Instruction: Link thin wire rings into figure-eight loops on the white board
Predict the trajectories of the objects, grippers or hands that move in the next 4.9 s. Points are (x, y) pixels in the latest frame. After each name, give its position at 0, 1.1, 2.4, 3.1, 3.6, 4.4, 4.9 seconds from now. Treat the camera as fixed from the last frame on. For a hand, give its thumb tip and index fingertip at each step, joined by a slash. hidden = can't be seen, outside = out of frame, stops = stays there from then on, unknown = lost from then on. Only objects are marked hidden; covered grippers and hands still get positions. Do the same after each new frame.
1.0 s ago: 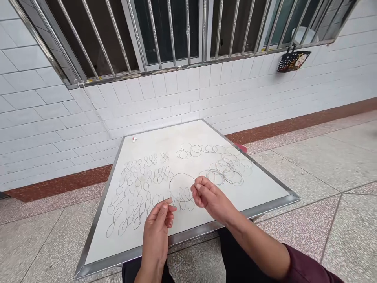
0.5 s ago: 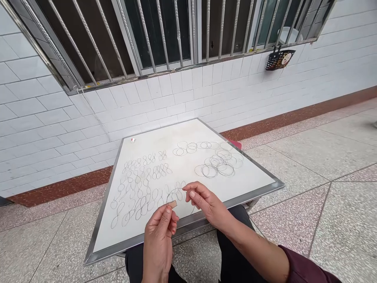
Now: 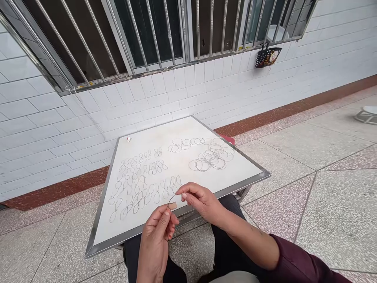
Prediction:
dark thin wire ring: (180, 208) (182, 211) (170, 207) (175, 214) stops
left hand: (169, 209)/(173, 208) (175, 213)/(179, 211) (164, 213)/(151, 199) (178, 214)/(166, 198) (179, 220)/(170, 200) (177, 212)/(161, 199) (175, 216)/(165, 201)
right hand: (183, 195)/(176, 195) (181, 199)/(176, 202) (179, 210)/(178, 212) (176, 219)/(171, 215) (176, 220)/(179, 215) (173, 215)/(177, 213) (173, 214)/(179, 214)

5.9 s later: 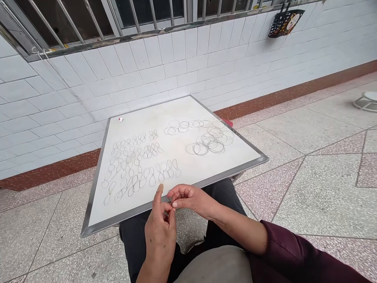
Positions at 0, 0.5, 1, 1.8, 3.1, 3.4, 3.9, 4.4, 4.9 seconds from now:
dark thin wire ring: (171, 202) (173, 199) (174, 194) (177, 197) (175, 205) stops
left hand: (172, 206)/(160, 186) (173, 200)/(154, 185) (173, 197)/(159, 182) (178, 201)/(163, 189) (181, 214)/(174, 199) (182, 215)/(174, 201) (178, 213)/(173, 201) (178, 209)/(174, 198) (175, 210)/(172, 199)
right hand: (172, 206)/(168, 198) (170, 201)/(171, 197) (171, 194)/(174, 193) (174, 198)/(177, 194) (175, 206)/(177, 201) (174, 206)/(176, 201) (174, 203)/(176, 199) stops

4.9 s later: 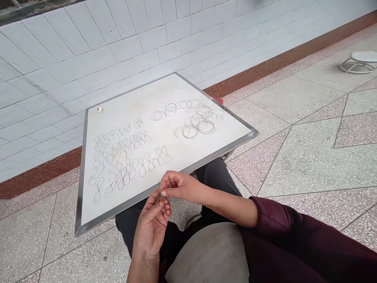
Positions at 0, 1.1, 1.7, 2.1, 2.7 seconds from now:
left hand: (164, 200)/(161, 189) (163, 201)/(153, 186) (163, 198)/(152, 184) (162, 198)/(155, 186) (163, 198)/(157, 187)
right hand: (161, 196)/(163, 190) (159, 191)/(163, 186) (160, 193)/(163, 188) (160, 188)/(161, 188) (159, 192)/(161, 187)

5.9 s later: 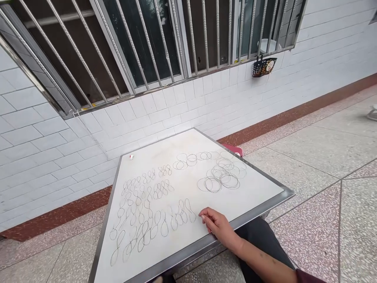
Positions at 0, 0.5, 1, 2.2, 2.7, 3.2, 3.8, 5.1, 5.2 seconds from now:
silver thin wire ring: hidden hidden hidden (182, 165) (182, 167) (190, 161) (195, 161) (210, 183) (211, 185)
right hand: (202, 217)/(200, 220) (202, 218)/(200, 222) (202, 221)/(201, 225) (184, 166)/(186, 164) (183, 166)/(186, 164) (191, 159)/(192, 158) (203, 160)/(199, 158) (215, 181)/(211, 181) (217, 182)/(212, 182)

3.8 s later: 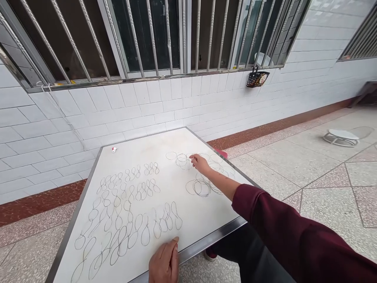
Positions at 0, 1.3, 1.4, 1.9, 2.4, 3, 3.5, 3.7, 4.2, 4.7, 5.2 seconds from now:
silver thin wire ring: (186, 162) (202, 188) (203, 190) (208, 201) (207, 209) (212, 201) (212, 197) (214, 195) (221, 200) (213, 194) (208, 228)
pale thin wire ring: hidden (192, 191) (193, 196) (197, 206) (191, 213) (193, 220) (190, 216) (189, 204) (184, 175) (193, 169) (192, 171)
left hand: (176, 252)/(180, 241) (191, 184)/(188, 180) (194, 185)/(190, 181) (199, 195)/(196, 190) (193, 204)/(190, 200) (193, 208)/(192, 204) (193, 204)/(193, 202) (192, 197)/(191, 195) (186, 168)/(184, 170) (195, 173)/(193, 174) (196, 225)/(196, 221)
right hand: (194, 161)/(190, 159) (208, 186)/(202, 185) (210, 188)/(204, 187) (216, 196)/(209, 196) (215, 204)/(212, 206) (224, 198)/(222, 201) (225, 197)/(223, 199) (226, 194)/(225, 197) (228, 197)/(227, 200) (222, 196)/(221, 195) (212, 220)/(204, 211)

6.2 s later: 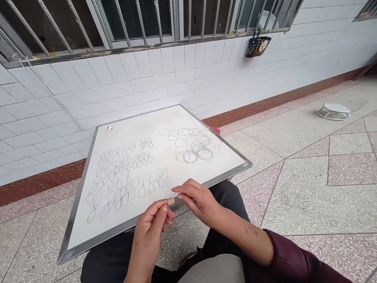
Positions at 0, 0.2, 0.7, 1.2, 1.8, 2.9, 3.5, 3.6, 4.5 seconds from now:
silver thin wire ring: (177, 210) (178, 212) (181, 215) (182, 217) (181, 216) (172, 214) (166, 208) (166, 210) (169, 214)
left hand: (167, 205)/(172, 201) (170, 206)/(175, 203) (173, 206)/(177, 214) (174, 207)/(179, 213) (173, 206)/(175, 198) (163, 211)/(154, 195) (157, 209)/(144, 196) (157, 209)/(144, 196) (167, 211)/(152, 192)
right hand: (181, 197)/(171, 192) (182, 197)/(174, 195) (183, 200)/(174, 198) (180, 203)/(175, 200) (180, 206)/(175, 207) (180, 198)/(174, 202) (180, 203)/(175, 207) (180, 204)/(176, 210) (169, 213)/(163, 209)

